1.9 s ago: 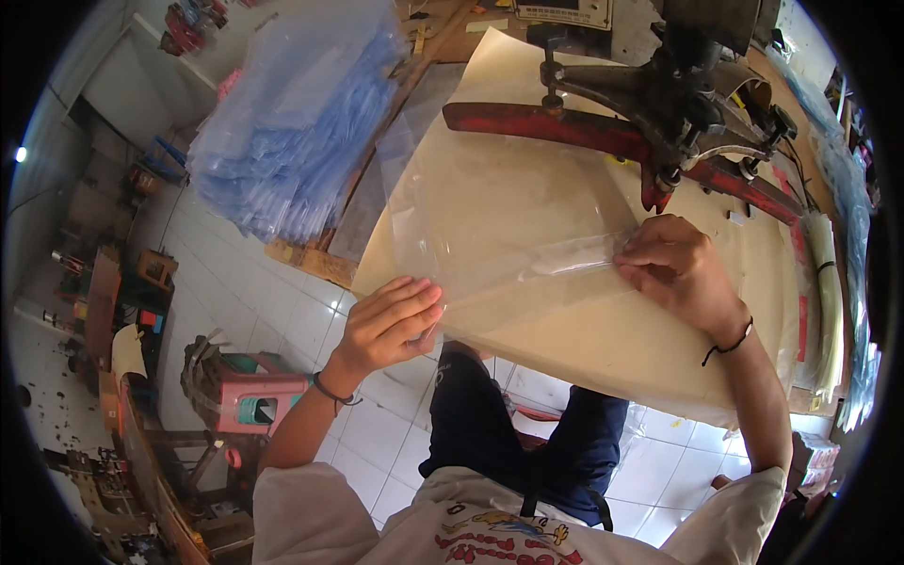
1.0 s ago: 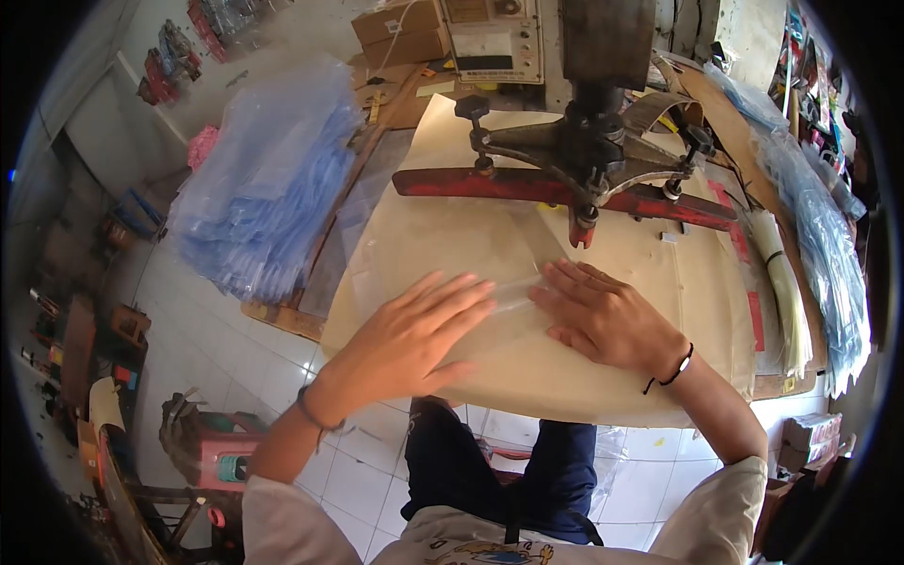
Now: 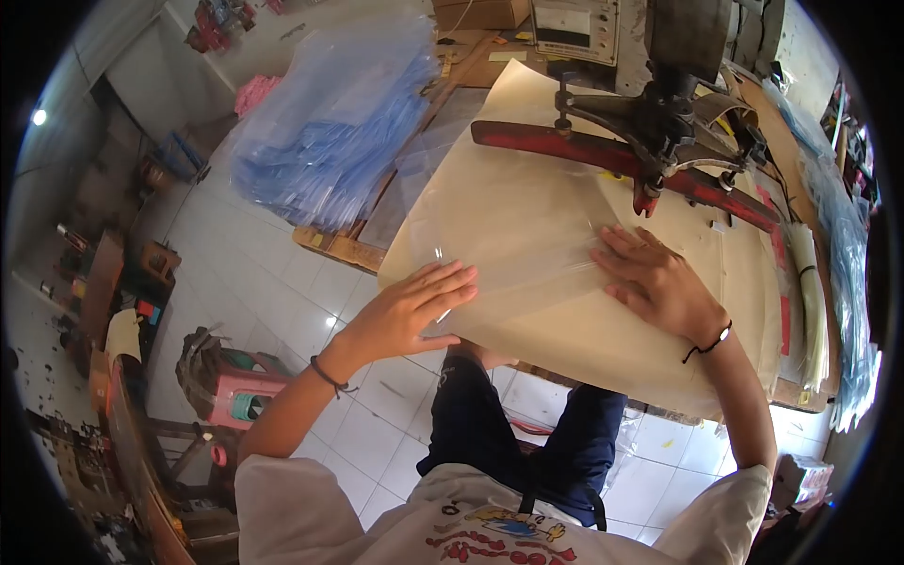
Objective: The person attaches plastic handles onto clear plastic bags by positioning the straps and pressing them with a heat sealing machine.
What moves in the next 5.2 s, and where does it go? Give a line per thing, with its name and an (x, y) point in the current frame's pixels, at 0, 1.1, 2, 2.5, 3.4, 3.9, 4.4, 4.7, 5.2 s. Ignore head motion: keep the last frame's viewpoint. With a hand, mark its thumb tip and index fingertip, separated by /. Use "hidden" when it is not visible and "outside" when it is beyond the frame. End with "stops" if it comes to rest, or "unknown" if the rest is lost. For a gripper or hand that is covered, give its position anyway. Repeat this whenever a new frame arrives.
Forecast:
clear plastic bag: (501, 233) (466, 371) (531, 347) (543, 350) (518, 352) (416, 445) (462, 258) (476, 278) (532, 215)
left hand: (454, 339)/(476, 287) (280, 386)/(265, 359) (485, 206)/(473, 196) (499, 252)/(537, 236) (463, 265)/(457, 251) (402, 524)/(358, 492) (425, 407)/(462, 368) (424, 396)/(451, 386) (431, 248)/(468, 255)
right hand: (613, 292)/(600, 253) (672, 379)/(672, 354) (637, 272)/(641, 285) (636, 281)/(646, 247) (619, 362)/(636, 308) (483, 371)/(476, 331) (620, 278)/(610, 271) (601, 291)/(600, 250) (657, 236)/(646, 211)

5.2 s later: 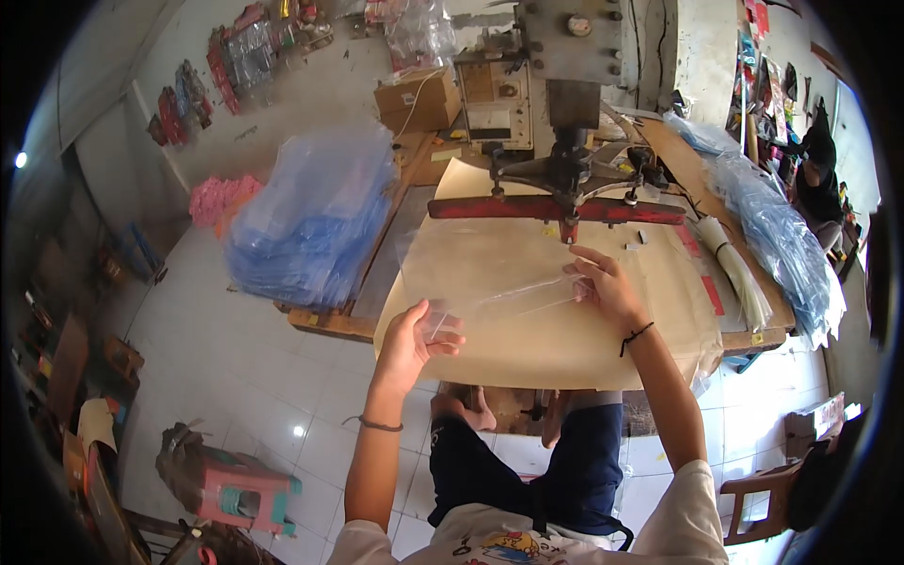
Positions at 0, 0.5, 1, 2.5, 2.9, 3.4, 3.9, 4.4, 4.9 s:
clear plastic bag: (487, 268) (511, 253) (546, 248) (574, 209) (572, 214) (570, 223) (572, 220) stops
left hand: (422, 299)/(447, 304) (438, 280)/(460, 283) (480, 254)/(486, 260) (508, 242)/(520, 222) (523, 241)/(519, 231) (525, 232)/(520, 229) (525, 241)/(526, 230) (535, 242)/(531, 220) (547, 249)/(529, 223)
right hand: (579, 262)/(570, 249) (591, 256)/(582, 246) (620, 250)/(619, 237) (628, 246)/(628, 232) (630, 245)/(628, 230) (622, 244)/(623, 235) (628, 240)/(625, 233) (631, 246)/(622, 225) (615, 254)/(626, 230)

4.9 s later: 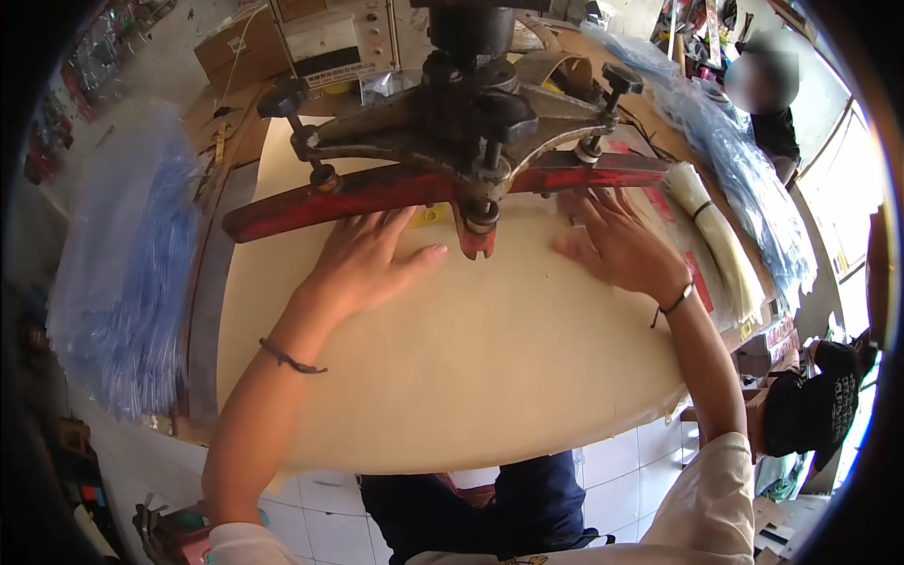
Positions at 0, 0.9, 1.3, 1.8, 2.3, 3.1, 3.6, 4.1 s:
clear plastic bag: (480, 177) (487, 178) (487, 176) (478, 178) (466, 187) (506, 191) (493, 188) (489, 187)
left hand: (438, 251)/(402, 200) (421, 278)/(393, 220) (424, 278)/(394, 221) (431, 277)/(420, 223) (424, 278)/(423, 226) (445, 271)/(425, 275) (439, 271)/(437, 240) (441, 268)/(442, 229)
right hand: (561, 245)/(572, 195) (558, 255)/(576, 209) (561, 257)/(577, 211) (567, 251)/(577, 213) (567, 254)/(576, 209) (578, 267)/(593, 213) (571, 266)/(601, 214) (579, 267)/(596, 212)

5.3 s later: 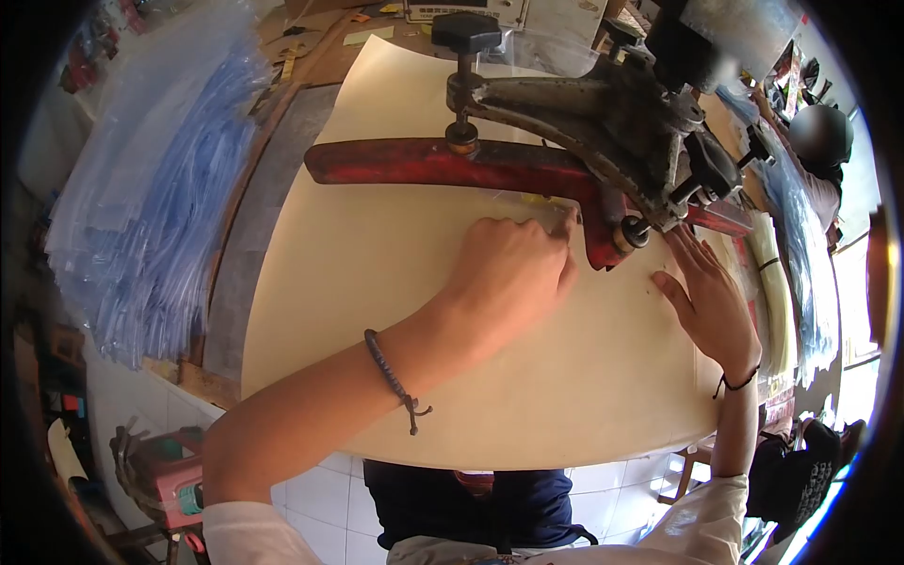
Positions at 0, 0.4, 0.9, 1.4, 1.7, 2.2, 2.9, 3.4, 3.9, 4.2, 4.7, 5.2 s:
clear plastic bag: (593, 177) (600, 173) (636, 188) (650, 196) (649, 195) (639, 191) (633, 190) (628, 181) (625, 184) (626, 177) (621, 173) (612, 172)
left hand: (557, 250)/(558, 217) (561, 257)/(564, 219) (561, 255)/(555, 234) (555, 261)/(531, 259) (554, 262)/(528, 259) (558, 262)/(531, 261) (564, 258)/(555, 225) (561, 258)/(554, 218) (562, 255)/(556, 215) (534, 255)/(518, 206) (502, 249)/(481, 197) (511, 454)/(478, 386)
right hand: (658, 275)/(672, 228) (666, 293)/(677, 235) (678, 295)/(701, 241) (678, 299)/(703, 235) (678, 296)/(692, 233) (677, 293)/(688, 231) (676, 293)/(685, 238) (671, 294)/(693, 231) (672, 296)/(687, 233) (673, 296)/(688, 232) (674, 292)/(692, 236) (688, 405)/(706, 369)

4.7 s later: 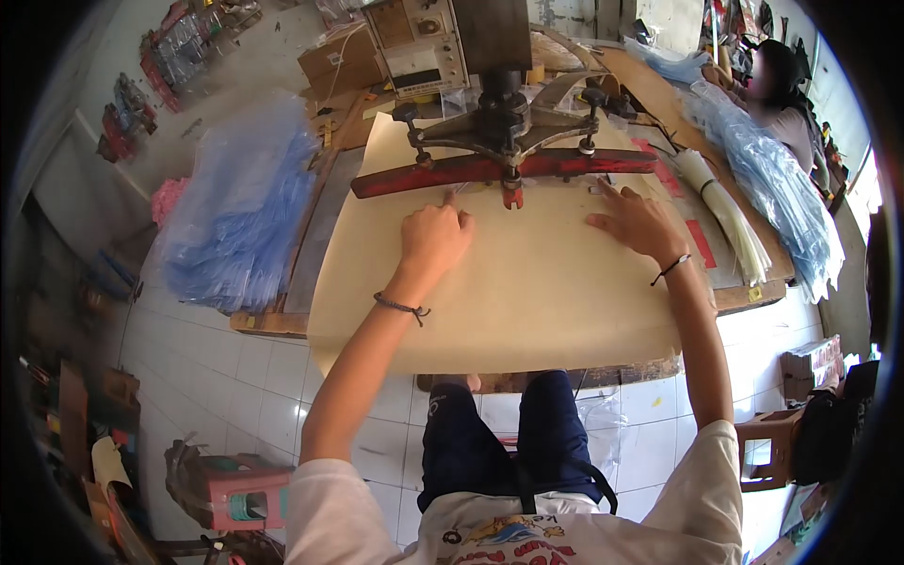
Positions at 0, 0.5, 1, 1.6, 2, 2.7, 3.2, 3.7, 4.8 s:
clear plastic handle strap: hidden hidden hidden (730, 222) (751, 243) (569, 284) (532, 282) (536, 281) (527, 258)
left hand: (460, 214)/(447, 191) (478, 332)/(443, 275) (471, 341)/(444, 284) (468, 338)/(443, 283) (469, 343)/(442, 284) (523, 322)/(530, 312) (491, 285)/(483, 304) (479, 289)/(479, 304) (468, 243)/(479, 242)
right hand: (591, 219)/(601, 181) (619, 290)/(626, 260) (732, 257)/(741, 256) (752, 252)/(751, 256) (772, 283)/(776, 289) (610, 271)/(607, 272) (581, 273)/(581, 276) (594, 272)/(593, 275) (583, 259)/(583, 262)

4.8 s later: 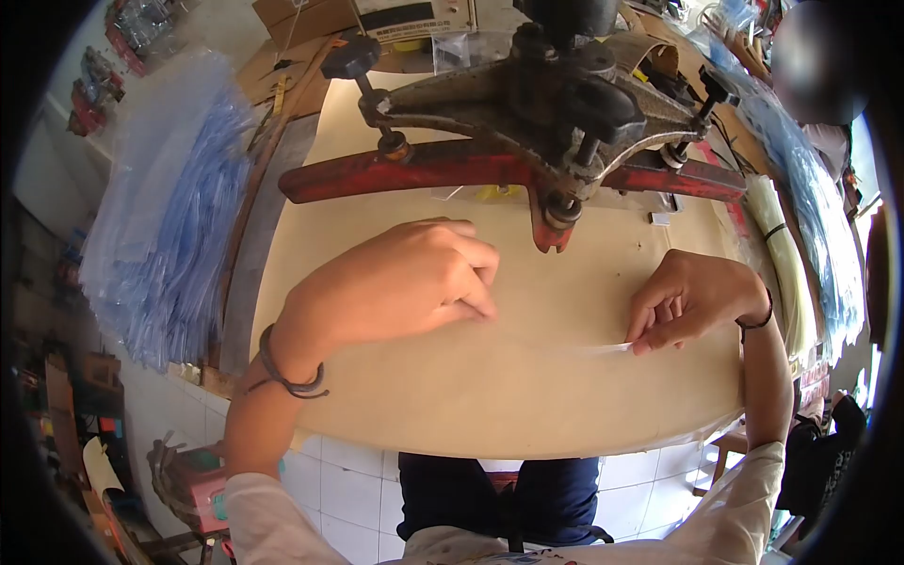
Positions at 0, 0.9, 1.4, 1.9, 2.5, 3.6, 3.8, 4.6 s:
clear plastic handle strap: (561, 343) (559, 288) (556, 280) (556, 279) (553, 278) (570, 244) stops
left hand: (470, 311)/(487, 309) (495, 249)/(497, 242) (496, 230)/(486, 235) (498, 229)/(488, 231) (479, 239)/(494, 200) (471, 243)/(496, 201) (463, 246)/(496, 202) (463, 247)/(495, 197)
right hand: (640, 351)/(635, 345) (629, 332)/(618, 315) (625, 333)/(618, 314) (626, 333)/(618, 316) (636, 325)/(621, 313) (646, 245)/(641, 229) (649, 245)/(641, 228) (644, 237)/(641, 223)

